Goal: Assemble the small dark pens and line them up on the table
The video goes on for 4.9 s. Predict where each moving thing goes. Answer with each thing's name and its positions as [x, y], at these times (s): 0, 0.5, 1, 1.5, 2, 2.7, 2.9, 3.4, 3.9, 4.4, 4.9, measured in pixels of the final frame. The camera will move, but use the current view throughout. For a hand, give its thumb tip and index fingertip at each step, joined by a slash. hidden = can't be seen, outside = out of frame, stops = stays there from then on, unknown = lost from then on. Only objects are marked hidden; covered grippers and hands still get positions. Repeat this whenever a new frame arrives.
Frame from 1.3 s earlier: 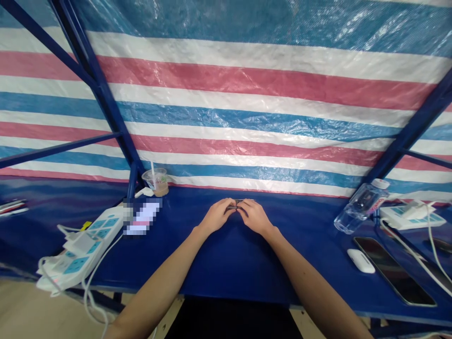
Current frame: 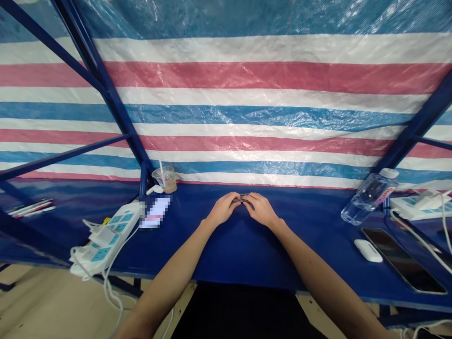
left hand: [240, 202]/[242, 200] [239, 199]/[239, 206] [237, 196]/[239, 199] [236, 196]/[238, 196] [240, 199]/[240, 207] [239, 198]/[239, 204] [239, 199]/[240, 202] [238, 196]/[238, 205] [241, 201]/[241, 202] [239, 199]/[238, 208] [233, 193]/[235, 196]
right hand: [245, 202]/[240, 201] [245, 202]/[241, 203] [248, 199]/[244, 200] [251, 198]/[247, 198] [247, 201]/[244, 203] [248, 200]/[245, 201] [248, 201]/[245, 203] [250, 200]/[247, 200] [249, 200]/[247, 201] [247, 201]/[247, 203] [252, 190]/[251, 194]

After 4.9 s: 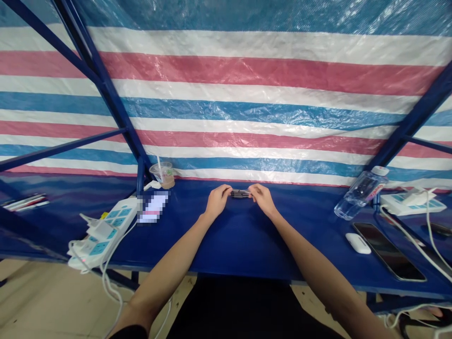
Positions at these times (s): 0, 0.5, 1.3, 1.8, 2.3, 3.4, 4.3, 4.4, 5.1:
small dark pen: [241, 191] [249, 190] [249, 189] [248, 189] [248, 189] [255, 177] [250, 195] [250, 197] [245, 197]
small dark pen: hidden hidden hidden [245, 192] [245, 192] [245, 192] [248, 210] [250, 213] [252, 213]
small dark pen: hidden hidden hidden [245, 194] [245, 194] [245, 194] [248, 213] [250, 216] [252, 217]
small dark pen: hidden hidden hidden [245, 196] [245, 196] [245, 196] [248, 216] [250, 219] [252, 221]
small dark pen: hidden hidden hidden [245, 198] [245, 198] [245, 198] [249, 219] [250, 222] [252, 224]
left hand: [231, 189]/[233, 192] [236, 193]/[237, 196] [235, 192]/[236, 196] [236, 194]/[235, 193] [236, 195]/[236, 193] [240, 199]/[240, 188] [241, 222]/[247, 211] [242, 225]/[247, 214] [243, 228]/[243, 220]
right hand: [249, 186]/[248, 190] [262, 177]/[252, 188] [261, 178]/[253, 185] [262, 178]/[254, 185] [259, 181]/[254, 186] [260, 184]/[265, 184] [256, 195]/[256, 193] [255, 197]/[254, 195] [248, 194]/[248, 194]

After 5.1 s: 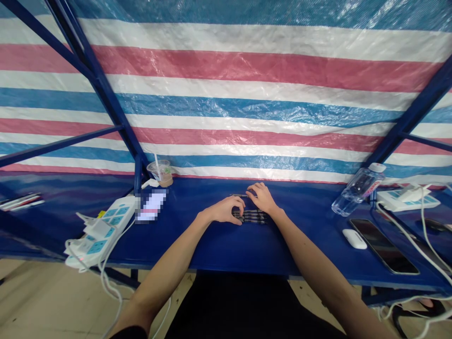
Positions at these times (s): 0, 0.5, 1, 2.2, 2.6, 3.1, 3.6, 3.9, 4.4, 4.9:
small dark pen: [250, 211] [252, 211] [251, 210] [240, 200] [238, 196] stops
left hand: [242, 225]/[242, 218] [244, 229]/[240, 223] [246, 229]/[243, 225] [239, 201]/[238, 200] [237, 194]/[237, 192] [235, 191]/[235, 191] [233, 190]/[232, 196] [233, 187]/[231, 201] [235, 193]/[235, 191] [236, 194]/[236, 192]

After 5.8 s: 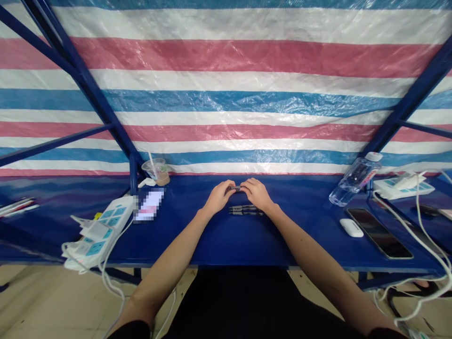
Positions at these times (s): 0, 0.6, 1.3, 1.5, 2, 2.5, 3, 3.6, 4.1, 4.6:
left hand: [235, 190]/[236, 187] [235, 188]/[234, 191] [235, 188]/[236, 191] [236, 190]/[236, 191] [236, 190]/[237, 188] [236, 190]/[237, 193] [234, 188]/[235, 196] [228, 184]/[231, 183] [235, 189]/[238, 190] [236, 192]/[237, 191]
right hand: [242, 187]/[239, 189] [240, 190]/[238, 192] [240, 189]/[237, 191] [240, 189]/[236, 191] [240, 189]/[237, 191] [239, 190]/[237, 192] [239, 190]/[237, 191] [248, 181]/[243, 182] [241, 188]/[237, 189] [239, 190]/[238, 193]

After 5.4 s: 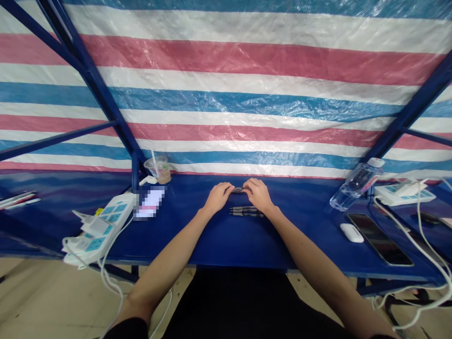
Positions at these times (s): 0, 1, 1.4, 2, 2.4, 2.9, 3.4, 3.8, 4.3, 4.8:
right hand: [244, 188]/[242, 190] [243, 189]/[242, 192] [246, 189]/[245, 191] [242, 190]/[241, 193] [244, 190]/[245, 192] [242, 190]/[243, 192] [242, 189]/[242, 191] [242, 191]/[242, 192] [243, 185]/[244, 188] [256, 173]/[252, 181]

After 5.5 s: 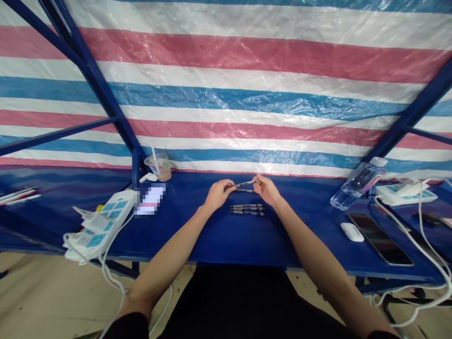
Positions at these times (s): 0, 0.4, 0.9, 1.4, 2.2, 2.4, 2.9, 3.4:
left hand: [235, 187]/[235, 187] [231, 188]/[232, 187] [232, 192]/[235, 186] [233, 193]/[236, 191] [239, 193]/[239, 191] [244, 206]/[242, 204] [244, 208]/[242, 207] [244, 201]/[242, 202]
right hand: [256, 173]/[253, 181] [246, 186]/[247, 189] [245, 191]/[245, 189] [246, 192]/[244, 191] [245, 193]/[248, 191] [244, 192]/[247, 191] [244, 189]/[246, 191] [248, 182]/[247, 186]

